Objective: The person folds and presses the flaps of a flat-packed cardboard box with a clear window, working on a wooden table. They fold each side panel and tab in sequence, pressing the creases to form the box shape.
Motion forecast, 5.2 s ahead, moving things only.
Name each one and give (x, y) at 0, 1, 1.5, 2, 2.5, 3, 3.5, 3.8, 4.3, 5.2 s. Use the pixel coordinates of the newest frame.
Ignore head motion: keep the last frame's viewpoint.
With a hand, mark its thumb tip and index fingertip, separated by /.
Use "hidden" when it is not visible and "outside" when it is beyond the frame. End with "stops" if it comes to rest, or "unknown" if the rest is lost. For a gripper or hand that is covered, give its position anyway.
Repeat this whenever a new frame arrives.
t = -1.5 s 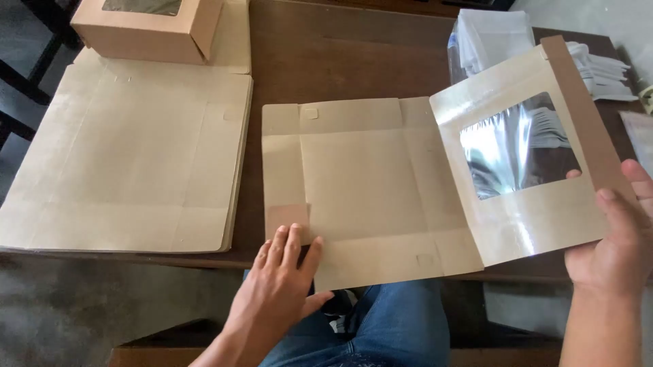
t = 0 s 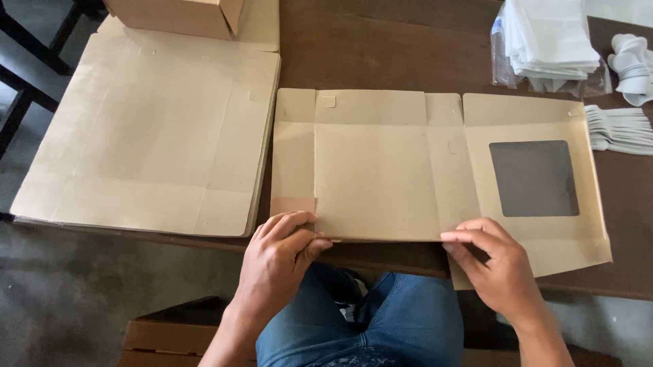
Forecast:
left hand: (326, 243)/(318, 244) (323, 225)/(309, 231) (317, 230)/(336, 210) (346, 257)/(356, 220) (379, 266)/(391, 226) (402, 268)/(413, 233) (422, 266)/(435, 236) (423, 268)/(440, 236) (424, 264)/(439, 232) (344, 272)/(363, 233)
right hand: (449, 249)/(441, 238) (439, 236)/(447, 189) (438, 235)/(433, 199) (438, 236)/(429, 205) (434, 236)/(424, 211) (449, 241)/(430, 232) (468, 242)/(446, 233) (469, 240)/(448, 229) (455, 245)/(435, 226) (454, 246)/(436, 227)

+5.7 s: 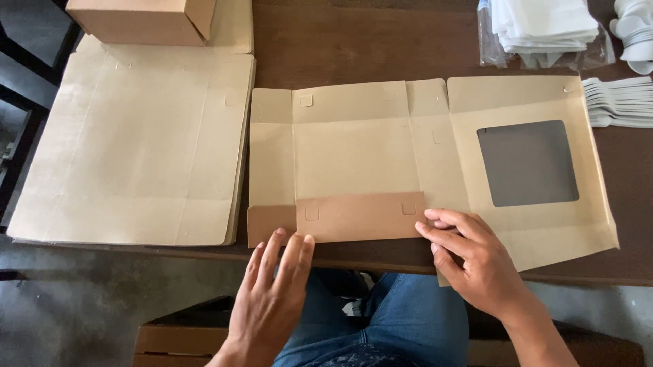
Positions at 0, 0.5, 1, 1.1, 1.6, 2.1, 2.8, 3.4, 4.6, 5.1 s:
left hand: (289, 270)/(308, 238) (288, 273)/(300, 237) (286, 230)/(307, 213) (284, 230)/(307, 214) (287, 228)/(306, 214) (284, 228)/(306, 213) (287, 228)/(307, 213) (319, 250)/(334, 223) (449, 239)/(437, 238) (442, 227)/(426, 229)
right hand: (437, 245)/(418, 225) (436, 243)/(418, 226) (400, 259)/(388, 232) (384, 262)/(367, 233) (299, 269)/(290, 247) (335, 265)/(323, 240) (412, 256)/(400, 238) (441, 259)/(428, 235) (486, 239)/(476, 233) (474, 221)/(484, 224)

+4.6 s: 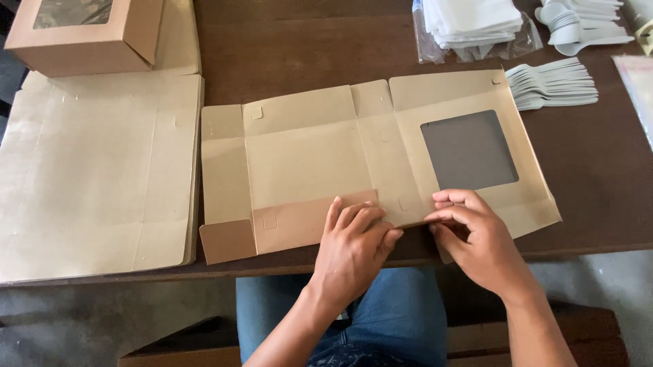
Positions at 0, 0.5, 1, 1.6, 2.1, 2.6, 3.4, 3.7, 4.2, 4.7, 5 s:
left hand: (397, 231)/(389, 232) (393, 221)/(381, 224) (387, 224)/(381, 189) (380, 210)/(384, 194) (382, 210)/(385, 193) (384, 213)/(383, 194) (376, 204)/(383, 195) stops
right hand: (436, 227)/(427, 222) (422, 211)/(433, 213) (418, 209)/(431, 206) (411, 235)/(399, 221) (400, 240)/(383, 227) (428, 240)/(408, 225) (446, 235)/(429, 222) (422, 244)/(417, 218) (397, 250)/(388, 226) (430, 241)/(420, 222) (433, 240)/(426, 220)

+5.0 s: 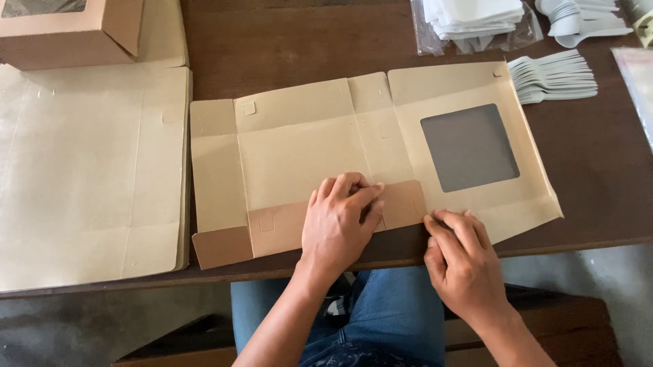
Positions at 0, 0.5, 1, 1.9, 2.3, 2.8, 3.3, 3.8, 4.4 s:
unfolded cardboard box with clear window: (365, 162) (365, 162) (365, 162) (366, 165) (365, 163) (368, 165) (306, 172) (261, 172) (263, 171)
left hand: (378, 204)/(379, 190) (376, 200)/(377, 194) (379, 202)/(374, 203) (376, 212)/(377, 198) (252, 254)/(195, 234) (212, 246)/(215, 236) (73, 252)/(70, 248) (318, 286)/(303, 249) (354, 271)/(336, 228)
right hand: (434, 239)/(426, 219) (389, 253)/(384, 229) (390, 254)/(385, 226) (424, 233)/(425, 220) (425, 234)/(425, 218) (427, 236)/(424, 221) (351, 260)/(351, 235) (340, 251)/(328, 219) (426, 196)/(417, 171)

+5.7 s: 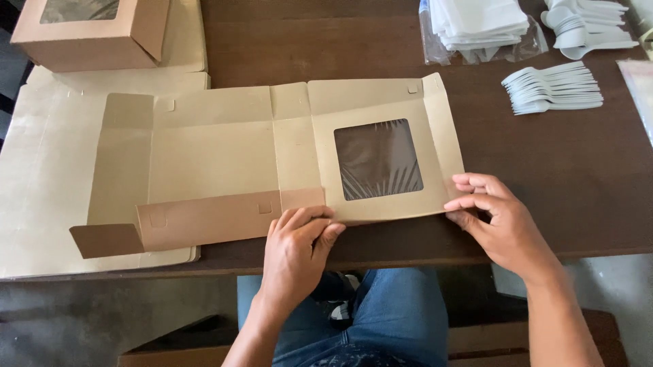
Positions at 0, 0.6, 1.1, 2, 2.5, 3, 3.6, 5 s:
left hand: (339, 226)/(337, 231) (336, 216)/(328, 220) (336, 215)/(329, 218) (340, 215)/(324, 201) (342, 224)/(356, 214) (364, 249)/(373, 213) (393, 257)/(392, 214) (433, 258)/(434, 214)
right hand: (451, 216)/(445, 212) (446, 210)/(450, 204) (438, 207)/(454, 207) (434, 199)/(457, 195) (433, 202)/(451, 198) (437, 207)/(447, 192) (439, 211)/(431, 205) (465, 225)/(445, 207)

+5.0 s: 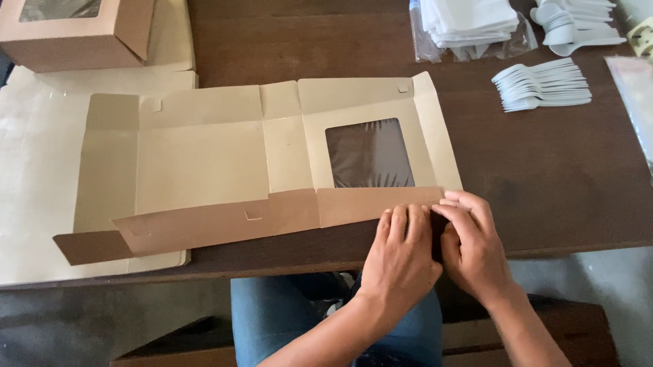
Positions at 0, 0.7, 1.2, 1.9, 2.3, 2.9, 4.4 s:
left hand: (424, 256)/(424, 212) (435, 243)/(435, 211) (431, 245)/(425, 208) (408, 256)/(403, 210) (382, 262)/(376, 213) (345, 268)/(343, 221) (312, 221)/(329, 207)
right hand: (454, 223)/(435, 205) (464, 218)/(442, 204) (448, 221)/(427, 201) (442, 223)/(426, 202) (441, 222)/(425, 201) (442, 222)/(425, 201) (320, 247)/(313, 221)

